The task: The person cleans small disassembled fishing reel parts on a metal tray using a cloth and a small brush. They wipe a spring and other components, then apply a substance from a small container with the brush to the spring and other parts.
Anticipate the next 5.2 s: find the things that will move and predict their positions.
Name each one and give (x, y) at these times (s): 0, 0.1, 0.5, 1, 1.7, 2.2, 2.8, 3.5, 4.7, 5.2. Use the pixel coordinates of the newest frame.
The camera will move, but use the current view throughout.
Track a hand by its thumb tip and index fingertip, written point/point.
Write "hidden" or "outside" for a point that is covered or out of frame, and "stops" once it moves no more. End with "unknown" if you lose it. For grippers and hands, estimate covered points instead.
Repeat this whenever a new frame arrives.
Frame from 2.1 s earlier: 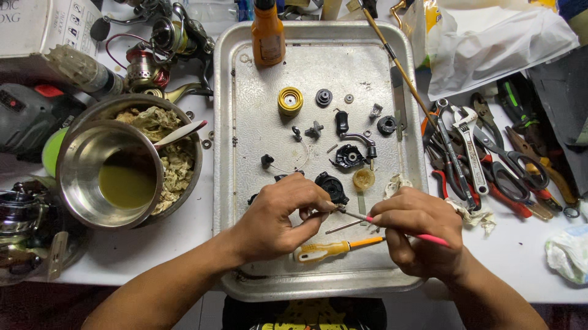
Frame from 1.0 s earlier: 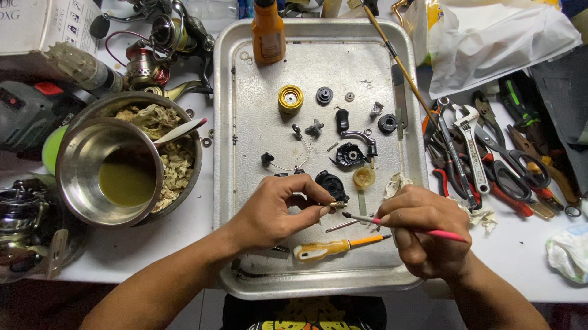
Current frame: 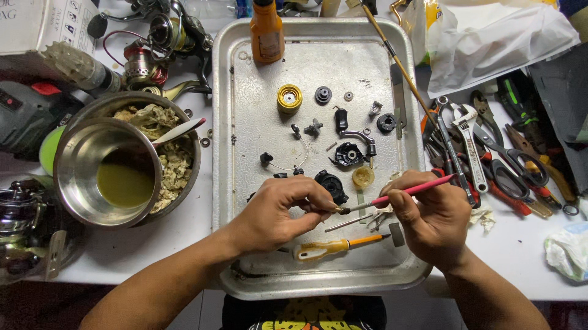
pink-handled small brush: (397, 194) (402, 194) (397, 190) (401, 192) (406, 214) (396, 224) (400, 228) (397, 178) (407, 206) (413, 208)
left hand: (329, 214)/(336, 210) (327, 214)/(335, 211) (327, 217)/(335, 216) (329, 215)/(332, 213) (329, 212)/(334, 203) (330, 209)/(332, 202) (329, 202)/(329, 204) (327, 197)/(325, 200) (327, 198)/(325, 204) (329, 202)/(327, 204)
right hand: (394, 194)/(392, 196) (398, 195)/(395, 198) (397, 187)/(393, 193) (398, 193)/(392, 195) (392, 216)/(384, 212) (385, 225)/(377, 219) (392, 233)/(382, 219) (390, 175)/(386, 176) (405, 208)/(389, 201) (412, 211)/(394, 204)

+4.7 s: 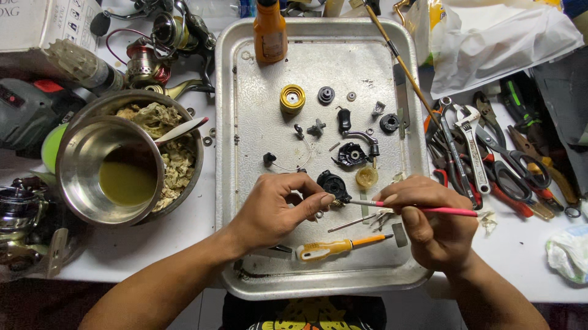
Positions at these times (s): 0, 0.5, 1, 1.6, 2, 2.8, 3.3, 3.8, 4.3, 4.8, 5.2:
pink-handled small brush: (411, 207) (416, 209) (411, 206) (406, 216) (392, 230) (381, 243) (383, 236) (395, 223) (400, 219) (412, 217) (402, 214)
left hand: (330, 199)/(328, 204) (332, 202)/(330, 204) (332, 203)/(333, 203) (330, 198)/(328, 202) (331, 197)/(325, 206) (327, 192)/(320, 208) (329, 194)/(317, 212) (332, 201)/(330, 205) (334, 206)/(333, 206) (335, 211)/(338, 203) (337, 216)/(337, 212)
right hand: (409, 209)/(392, 202) (416, 212)/(397, 204) (408, 205)/(391, 202) (397, 218)/(382, 211) (382, 231)/(372, 221) (373, 242)/(362, 231) (375, 237)/(366, 226) (386, 224)/(375, 218) (394, 218)/(379, 212) (412, 218)/(391, 214) (395, 215)/(380, 211)

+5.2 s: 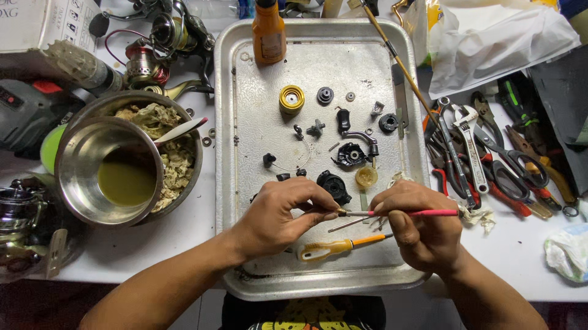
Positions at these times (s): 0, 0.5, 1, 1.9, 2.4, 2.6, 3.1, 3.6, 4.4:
pink-handled small brush: (401, 213) (402, 210) (401, 218) (394, 189) (372, 201) (374, 206) (386, 206) (383, 191) (418, 224)
small brass pinion gear: (340, 213) (343, 214) (342, 212) (341, 217) (341, 233) (339, 233) (347, 226) (345, 229) (335, 211)
left hand: (336, 215)/(336, 211) (336, 213)/(340, 216) (336, 214)/(335, 210) (333, 208)/(336, 206) (338, 218)/(342, 214) (336, 220)/(342, 212) (337, 236)/(347, 211) (341, 252)/(351, 214) (337, 230)/(344, 199)
right hand: (394, 214)/(379, 210) (394, 213)/(376, 210) (393, 220)/(382, 212) (386, 204)/(373, 193) (345, 243)/(351, 211) (344, 242)/(351, 213) (350, 240)/(368, 209) (346, 249)/(368, 195) (426, 232)/(392, 223)

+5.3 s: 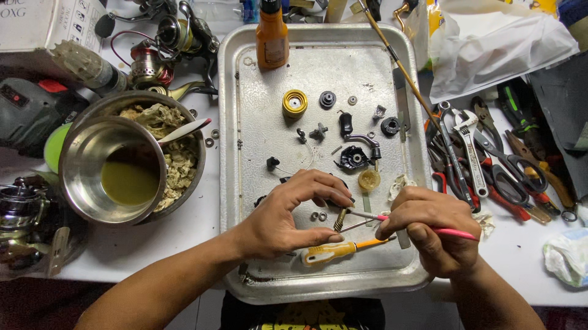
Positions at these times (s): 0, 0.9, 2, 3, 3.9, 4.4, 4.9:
pink-handled small brush: (412, 225) (415, 232) (417, 221) (400, 208) (421, 170) (425, 174) (413, 181)
small brass pinion gear: (340, 219) (341, 220) (332, 209) (335, 214) (316, 183) (292, 167) (277, 161)
left hand: (341, 238)/(347, 205) (341, 239)/(350, 207) (340, 223)/(337, 195) (330, 236)/(344, 201) (315, 205)/(319, 171) (290, 188)/(295, 155) (276, 185)/(277, 149)
right hand: (414, 229)/(384, 228) (423, 239)/(384, 230) (414, 236)/(389, 222) (408, 217)/(382, 211) (459, 176)/(410, 168) (443, 184)/(428, 169) (426, 189)/(429, 184)

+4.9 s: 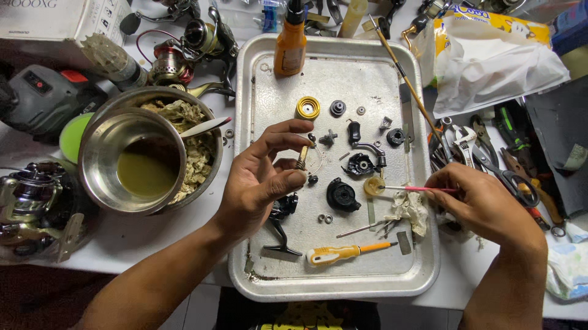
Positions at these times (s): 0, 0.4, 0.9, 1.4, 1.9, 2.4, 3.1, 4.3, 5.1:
small brass pinion gear: (302, 158) (334, 192) (348, 218) (347, 225) (374, 187) (362, 190) (347, 209) (344, 202) (345, 203)
black fishing reel body: (281, 216) (281, 216) (281, 216) (281, 216) (281, 216) (290, 209) (323, 207) (319, 207) (318, 206)
left hand: (301, 179)/(303, 147) (334, 211)/(338, 176) (344, 238)/(357, 203) (339, 241)/(363, 204) (307, 218)/(296, 185) (282, 212)/(293, 192) (328, 216)/(328, 190) (334, 215)/(332, 189) (334, 214)/(332, 190)
right hand: (429, 197)/(431, 193) (425, 200)/(429, 186) (394, 216)/(404, 200) (367, 221)/(359, 215) (384, 189)/(385, 183) (373, 193)/(373, 186) (358, 213)/(362, 206) (353, 203)/(351, 199) (352, 204)/(350, 199)

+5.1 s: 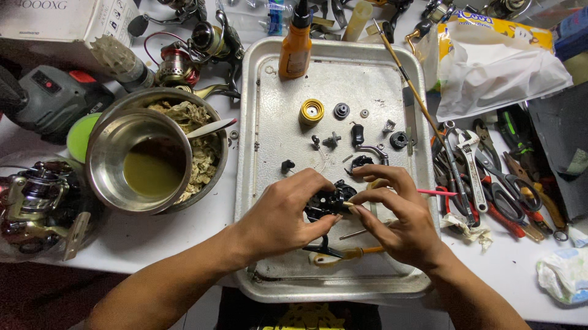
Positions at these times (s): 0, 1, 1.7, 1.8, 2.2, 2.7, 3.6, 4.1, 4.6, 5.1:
small brass pinion gear: (348, 204) (349, 208) (352, 207) (353, 209) (354, 209) (351, 211) (343, 215) (328, 195) (331, 225) (326, 218)
black fishing reel body: (323, 207) (326, 210) (329, 210) (329, 211) (330, 211) (332, 213) (349, 234) (332, 210) (329, 236) (325, 225)
stained white cloth: hidden hidden hidden hidden hidden hidden (412, 213) (421, 232) (365, 258) (369, 234)
left hand: (337, 216)/(335, 191) (342, 220)/(338, 195) (348, 219)/(343, 193) (347, 220)/(343, 193) (347, 223)/(344, 194) (347, 230)/(346, 201) (338, 233)/(355, 208) (340, 221)/(353, 189) (353, 256)/(354, 235) (353, 238)/(357, 218)
right hand: (355, 206)/(353, 200) (356, 204)/(353, 206) (355, 209)/(357, 208) (357, 208)/(360, 213) (354, 219)/(360, 207) (355, 213)/(365, 216) (416, 219)/(427, 213) (416, 235)/(426, 233) (357, 254)/(365, 246) (370, 243)/(375, 240)

